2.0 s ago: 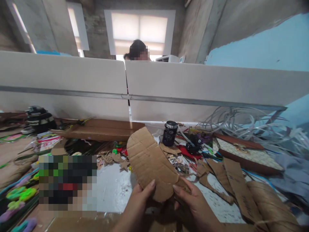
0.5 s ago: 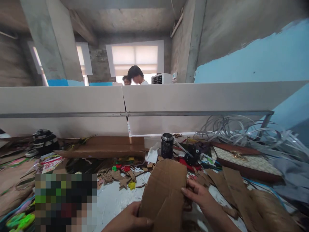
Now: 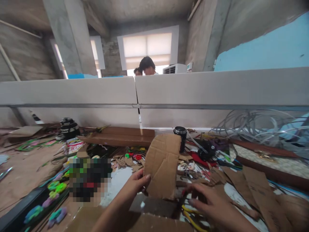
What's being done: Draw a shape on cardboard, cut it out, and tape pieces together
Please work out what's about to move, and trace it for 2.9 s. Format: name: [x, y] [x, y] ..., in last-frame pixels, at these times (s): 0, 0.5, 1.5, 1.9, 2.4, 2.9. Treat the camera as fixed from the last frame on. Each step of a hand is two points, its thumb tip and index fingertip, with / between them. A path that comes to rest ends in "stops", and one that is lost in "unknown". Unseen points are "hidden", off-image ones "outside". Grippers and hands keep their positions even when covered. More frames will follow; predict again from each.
rounded brown cardboard piece: [163, 167] [155, 160] [162, 163] [166, 167] [165, 166] [162, 163]
yellow-handled scissors: [190, 215] [190, 215] [189, 213] [186, 213] [187, 212] [185, 210]
left hand: [153, 176]/[155, 175] [147, 168]/[149, 167] [152, 185]/[156, 173] [157, 189]/[161, 175] [157, 188]/[159, 174] [157, 184]/[158, 172]
right hand: [191, 199]/[184, 193] [204, 219]/[181, 197] [184, 222]/[179, 214] [181, 222]/[172, 214] [182, 222]/[172, 208] [180, 218]/[169, 203]

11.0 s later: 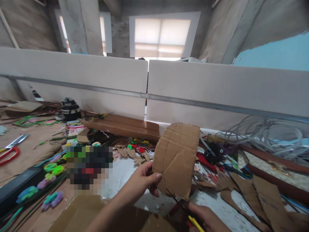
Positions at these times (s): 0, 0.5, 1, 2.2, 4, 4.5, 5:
rounded brown cardboard piece: [176, 160] [175, 159] [176, 160] [182, 165] [180, 168] [176, 168] [176, 168]
left hand: [165, 176]/[164, 172] [164, 176]/[164, 172] [168, 177]/[167, 172] [171, 181]/[173, 178] [167, 177]/[164, 176] [164, 176]/[163, 175] [164, 173]/[162, 172]

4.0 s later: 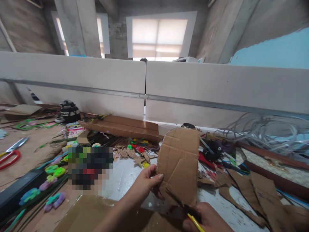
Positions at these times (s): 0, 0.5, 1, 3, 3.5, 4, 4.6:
rounded brown cardboard piece: [178, 166] [175, 167] [174, 166] [172, 160] [171, 161] [169, 161] [167, 159]
yellow-handled scissors: [189, 215] [187, 213] [184, 211] [184, 209] [182, 211] [182, 208] [180, 204]
left hand: [166, 175]/[164, 174] [163, 174]/[162, 173] [163, 171]/[161, 171] [162, 167]/[159, 168] [163, 168]/[157, 170] [164, 171]/[159, 169] [164, 171]/[159, 168]
right hand: [184, 222]/[173, 221] [183, 231]/[172, 219] [176, 226]/[181, 223] [166, 219]/[169, 219] [167, 215]/[170, 217] [168, 212]/[163, 211] [163, 204]/[159, 202]

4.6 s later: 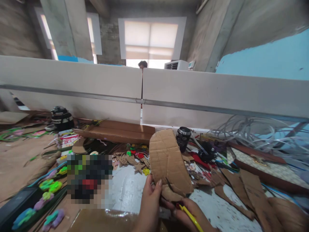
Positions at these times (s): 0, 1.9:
left hand: [166, 178]/[161, 174] [158, 171]/[158, 170]
right hand: [167, 210]/[163, 208] outside/[163, 198]

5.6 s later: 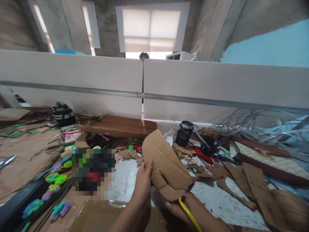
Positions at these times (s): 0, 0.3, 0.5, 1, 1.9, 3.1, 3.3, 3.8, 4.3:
rounded brown cardboard piece: [165, 165] [143, 152] [153, 157] [166, 165] [174, 171] [140, 145] [145, 149] [155, 157] [160, 161]
yellow-handled scissors: hidden [172, 217] [176, 217] hidden hidden [187, 187] [186, 182] [181, 190] [186, 191]
left hand: [156, 162]/[155, 160] [138, 153]/[139, 152] [144, 152]/[144, 151] [158, 161]/[159, 159] [167, 169]/[173, 170] [139, 151]/[140, 153] [141, 153]/[143, 153] [148, 158]/[151, 157] [154, 163]/[153, 160]

